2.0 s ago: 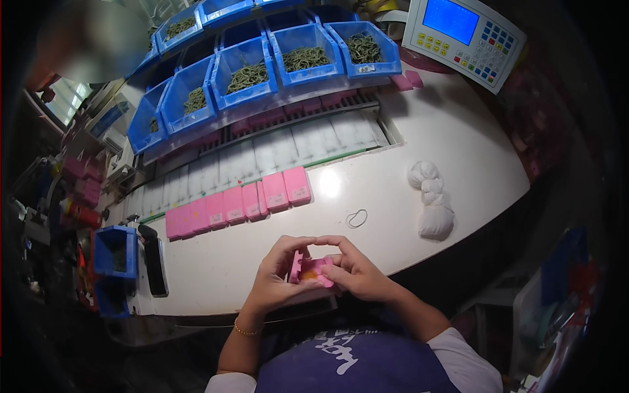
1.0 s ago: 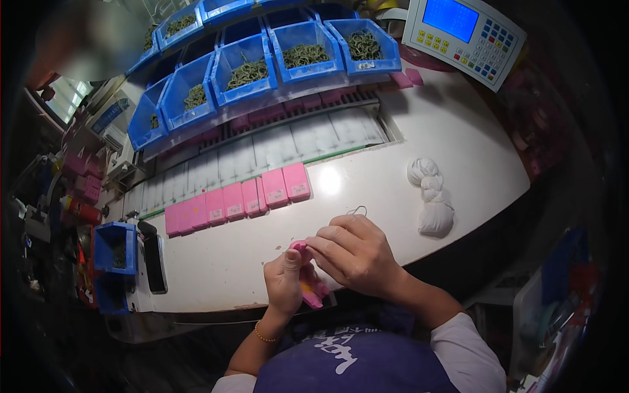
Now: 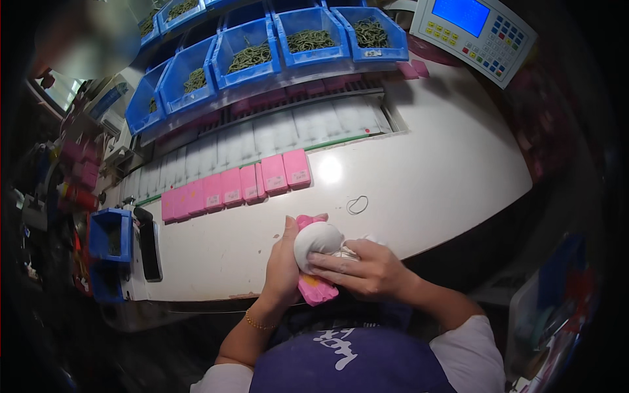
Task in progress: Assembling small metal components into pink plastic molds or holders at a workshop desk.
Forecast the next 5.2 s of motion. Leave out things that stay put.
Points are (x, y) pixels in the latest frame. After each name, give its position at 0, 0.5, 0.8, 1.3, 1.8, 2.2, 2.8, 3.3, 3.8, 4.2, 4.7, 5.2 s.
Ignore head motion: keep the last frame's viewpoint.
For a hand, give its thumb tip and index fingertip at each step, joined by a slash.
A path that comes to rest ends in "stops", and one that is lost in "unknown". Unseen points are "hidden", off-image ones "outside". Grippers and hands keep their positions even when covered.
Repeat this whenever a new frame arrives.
pink rubber mold: (314, 280) (313, 240) (317, 238) (309, 255) (305, 258) (305, 264) (333, 280) (327, 253) (299, 242) (300, 242) (301, 243) (313, 252)
knotted white cloth pouch: (325, 247) (325, 270) (327, 273) (434, 201) stops
thin dark rubber band: (358, 204) (358, 204) (358, 204) (358, 204) (358, 204) (358, 204) (358, 204) (358, 204) (354, 201) (327, 241) (325, 244) (323, 247)
left hand: (279, 216)/(318, 219) (299, 232)/(312, 219) (302, 234)/(312, 220) (274, 220)/(315, 218) (265, 225)/(308, 217) (260, 235)/(307, 223) (329, 263)/(350, 276) (329, 261)/(321, 246) (304, 249)/(292, 231) (316, 242)/(314, 227) (313, 266)/(305, 252) (307, 258)/(307, 240)
right hand: (349, 270)/(330, 266) (360, 293)/(324, 275) (362, 292)/(330, 278) (348, 272)/(343, 226) (334, 288)/(322, 286) (333, 292)/(322, 294) (342, 286)/(333, 266) (340, 254)/(333, 236) (358, 210)/(358, 205) (334, 248)/(336, 245) (338, 292)/(311, 289) (322, 262)/(316, 235)

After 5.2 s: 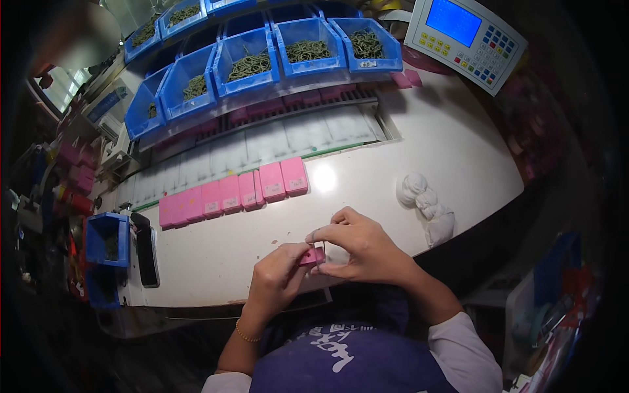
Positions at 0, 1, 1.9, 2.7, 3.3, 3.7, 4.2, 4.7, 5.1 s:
pink rubber mold: (313, 257) (300, 259) (286, 247) (240, 150) (182, 172) stops
pink rubber mold: (294, 176) (294, 176) (294, 176) (294, 176) (294, 176) (294, 176) (293, 179) (291, 265) (303, 255)
thin dark rubber band: (322, 253) (299, 256) (285, 245) hidden hidden hidden hidden hidden hidden
left hand: (306, 263)/(306, 246) (294, 263)/(288, 239) (283, 255)/(265, 238) (245, 147)/(220, 142) (212, 220)/(189, 203) (220, 236)/(200, 217) (251, 238)/(228, 213) (295, 273)/(302, 246) (312, 268)/(300, 238)
right hand: (321, 267)/(315, 241) (356, 232)/(354, 221) (353, 244)/(349, 239) (359, 245)/(356, 239) (487, 74)/(499, 76) (454, 94)/(483, 77) (295, 201)/(286, 155) (307, 284)/(300, 230) (313, 255)/(297, 238)

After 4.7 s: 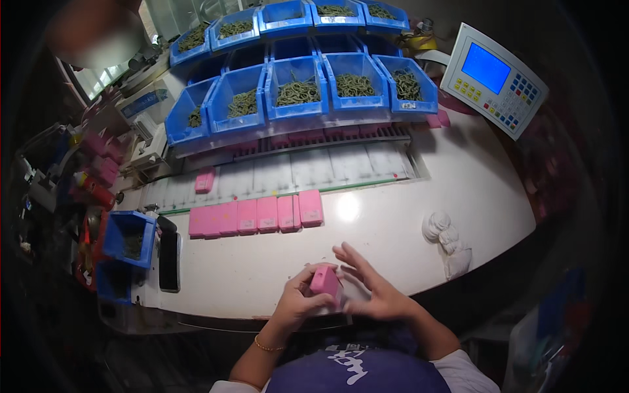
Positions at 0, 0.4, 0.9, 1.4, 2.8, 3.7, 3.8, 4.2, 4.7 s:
pink rubber mold: (325, 286) (335, 278) (339, 270) (344, 283) (344, 296) (334, 316) stops
small olive-green molded ring with stem: hidden hidden (343, 266) hidden (354, 279) (354, 300) stops
left hand: (326, 294)/(334, 270) (339, 291)/(332, 262) (335, 291)/(320, 269) (333, 291)/(323, 271) (338, 281)/(348, 278) (338, 295)/(343, 303) (338, 295)/(344, 304) (337, 295)/(343, 302) (337, 296)/(340, 300)
right hand: (337, 304)/(335, 255) (342, 279)/(327, 262) (364, 251)/(343, 259) (350, 258)/(339, 265) (364, 284)/(371, 277) (366, 300)/(372, 297) stops

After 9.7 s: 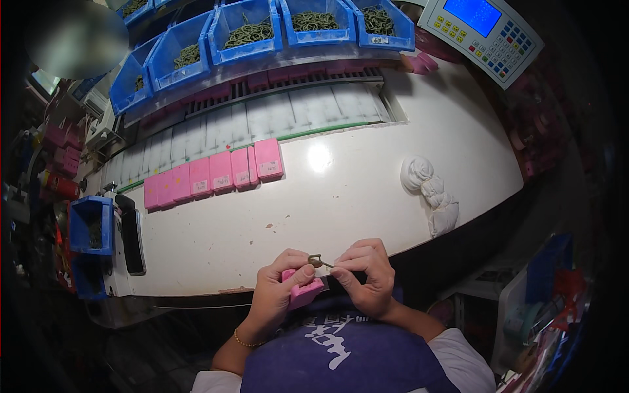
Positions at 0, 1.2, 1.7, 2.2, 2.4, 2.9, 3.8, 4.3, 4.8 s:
pink rubber mold: (304, 289) (305, 289) (310, 288) (306, 285) (307, 283) (316, 298) (312, 228) (272, 230) (293, 231)
small olive-green molded ring with stem: (319, 261) (317, 262) (312, 263) (304, 261) (308, 261) hidden hidden hidden hidden
left hand: (310, 268)/(315, 267) (311, 268)/(316, 266) (323, 272)/(327, 261) (314, 269)/(316, 263) (318, 269)/(319, 260) (316, 277)/(320, 270) (322, 228)/(316, 177) (207, 205)/(276, 178) (270, 191)/(315, 202)
right hand: (333, 270)/(342, 267) (331, 271)/(339, 268) (329, 269)/(334, 267) (326, 271)/(327, 264) (327, 269)/(329, 262) (334, 275)/(328, 281) (311, 225)/(301, 200) (302, 258)/(305, 209) (418, 197)/(410, 168)

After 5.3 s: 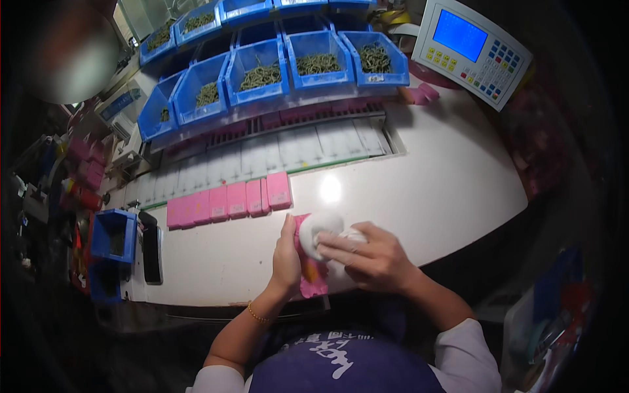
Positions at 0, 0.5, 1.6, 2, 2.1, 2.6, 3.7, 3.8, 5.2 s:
pink rubber mold: (310, 260) (309, 227) (332, 260) (329, 261) (328, 262) (328, 265) (225, 170) (220, 161) (181, 170)
knotted white cloth pouch: (329, 238) (328, 260) (402, 209) stops
left hand: (283, 216)/(318, 225) (289, 213)/(317, 215) (324, 268)/(323, 251) (319, 268)/(315, 253) (321, 269)/(315, 253) (323, 275)/(318, 254) (236, 180)/(221, 168) (231, 170)/(217, 160) (272, 187)/(255, 164)
right hand: (348, 262)/(324, 249) (343, 289)/(321, 272) (329, 272)/(332, 256) (329, 273)/(339, 254) (329, 270)/(340, 255) (335, 274)/(335, 254) (346, 258)/(338, 255) (345, 258)/(337, 255) unknown

